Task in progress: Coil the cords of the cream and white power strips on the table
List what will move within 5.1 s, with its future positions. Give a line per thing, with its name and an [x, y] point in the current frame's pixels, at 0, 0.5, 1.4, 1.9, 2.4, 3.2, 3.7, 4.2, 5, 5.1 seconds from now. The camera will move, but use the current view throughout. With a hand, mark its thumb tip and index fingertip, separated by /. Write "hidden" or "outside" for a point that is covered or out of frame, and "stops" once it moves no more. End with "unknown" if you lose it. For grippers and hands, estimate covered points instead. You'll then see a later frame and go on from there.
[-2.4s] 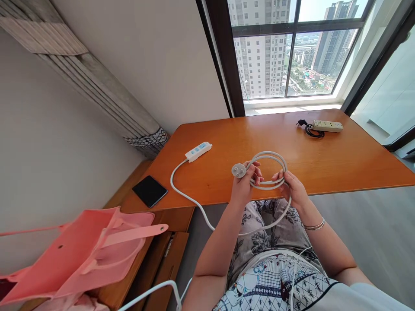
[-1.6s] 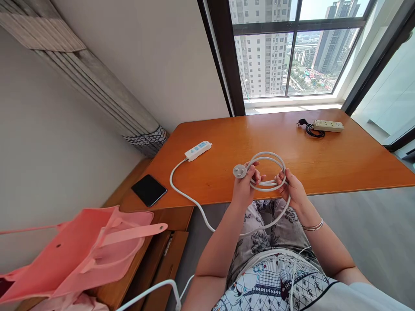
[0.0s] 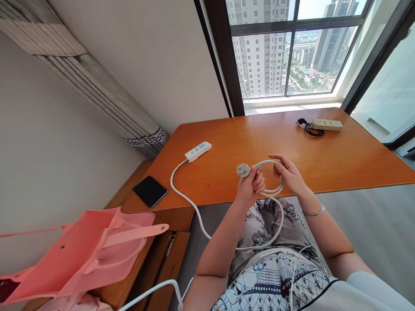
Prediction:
left hand: [252, 158]/[255, 175] [211, 153]/[219, 169] [239, 163]/[241, 177] [250, 163]/[251, 177] [244, 162]/[245, 175] [264, 171]/[258, 169] [266, 177]/[259, 162] [265, 174]/[255, 172] [242, 148]/[242, 166] [235, 145]/[238, 164]
right hand: [274, 163]/[269, 158] [273, 186]/[267, 184] [288, 165]/[290, 163] [281, 174]/[275, 166] [283, 172]/[279, 156] [276, 177]/[267, 167] [277, 191]/[261, 181] [278, 191]/[263, 181] [261, 200]/[250, 196] [253, 217]/[247, 213]

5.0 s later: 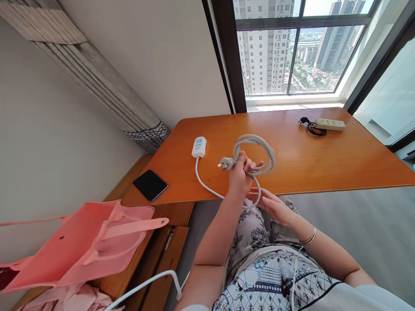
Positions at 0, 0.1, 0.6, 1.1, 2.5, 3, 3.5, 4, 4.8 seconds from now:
white power strip with white cord: [199, 147] [199, 148] [199, 148] [218, 154] [238, 156] [239, 157] [238, 160] [227, 164] [246, 210]
left hand: [245, 145]/[244, 163] [238, 142]/[240, 161] [225, 144]/[234, 162] [232, 153]/[238, 173] [258, 169]/[259, 154] [259, 173]/[267, 152] [268, 176]/[270, 166] [273, 169]/[265, 175] [236, 133]/[236, 156]
right hand: [262, 197]/[250, 194] [254, 214]/[248, 210] [254, 193]/[250, 198] [292, 152]/[295, 153] [275, 173]/[269, 161] [275, 180]/[277, 178] [279, 189]/[282, 190] [285, 170]/[284, 171] [256, 197]/[254, 192]

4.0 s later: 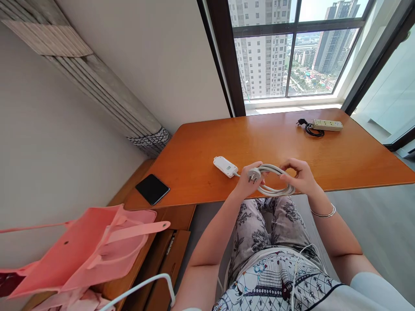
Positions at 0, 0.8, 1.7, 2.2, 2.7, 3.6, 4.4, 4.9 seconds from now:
white power strip with white cord: [226, 167] [245, 211] [295, 183] [282, 174] [281, 165] [279, 171] stops
left hand: [271, 170]/[264, 176] [234, 136]/[235, 158] [252, 150]/[247, 160] [253, 153]/[249, 162] unknown
right hand: [283, 171]/[282, 172] [255, 198]/[253, 193] [297, 169]/[273, 167] [279, 175]/[276, 170] [278, 173]/[280, 167] [275, 166]/[274, 168] [274, 165]/[278, 157] [275, 166]/[278, 153]

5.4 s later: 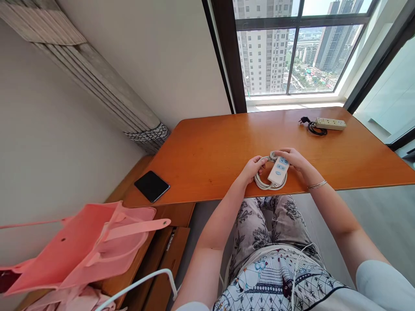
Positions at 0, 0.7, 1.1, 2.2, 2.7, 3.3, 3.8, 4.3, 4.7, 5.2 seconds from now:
white power strip with white cord: [279, 170] [279, 170] [286, 166] hidden [352, 153] stops
left hand: [271, 157]/[264, 163] [268, 156]/[265, 162] [268, 163]/[264, 157] [269, 166]/[269, 164] [269, 166]/[269, 164] [263, 165]/[266, 163] stops
right hand: [271, 153]/[274, 157] [274, 160]/[274, 156] [282, 157]/[284, 153] unknown

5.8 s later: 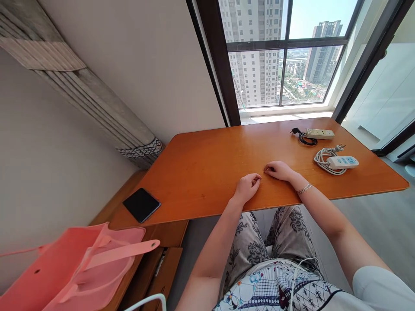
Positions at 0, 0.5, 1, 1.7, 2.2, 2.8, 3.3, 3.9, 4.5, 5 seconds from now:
white power strip with white cord: [342, 162] [342, 162] [342, 162] [342, 162] [325, 162] [275, 168] [269, 171] [268, 169] [304, 161] [320, 162]
left hand: [259, 180]/[261, 180] [259, 180]/[262, 180] [259, 180]/[262, 180] [260, 183]/[264, 183] [261, 182]/[264, 181] [265, 182]/[264, 171] [267, 181]/[262, 169] [260, 176]/[256, 163] [249, 173]/[248, 172] [239, 162]/[247, 164]
right hand: [266, 171]/[264, 172] [266, 172]/[264, 173] [269, 166]/[266, 164] [319, 167]/[328, 162] [306, 163]/[309, 164] [261, 174]/[263, 174] [263, 182]/[261, 170] [268, 176]/[268, 159] [304, 154]/[309, 146] [322, 154]/[329, 153]

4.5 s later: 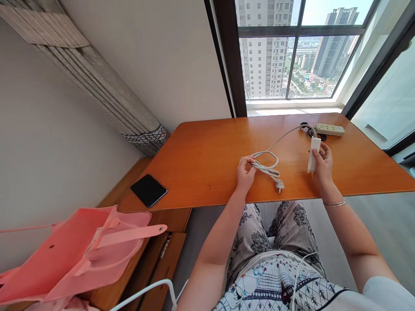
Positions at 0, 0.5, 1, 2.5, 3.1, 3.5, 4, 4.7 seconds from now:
white power strip with white cord: [314, 155] [330, 158] [363, 161] [370, 160] [365, 152] [371, 154] stops
cream power strip with black cord: [329, 130] [329, 130] [329, 130] [329, 130] [329, 130] [329, 130] [329, 132] [287, 146]
left hand: [255, 165]/[254, 164] [245, 154]/[253, 156] [216, 148]/[215, 145] [191, 149]/[188, 153] [206, 159]/[206, 159] [249, 162]/[251, 158] [253, 166]/[255, 165] [265, 164]/[261, 150]
right hand: [314, 149]/[318, 142] [331, 150]/[338, 149] [357, 155]/[374, 154] [366, 165]/[364, 154] [368, 155]/[363, 147] [318, 142]/[320, 136] [309, 142]/[311, 138] [269, 162]/[262, 155]

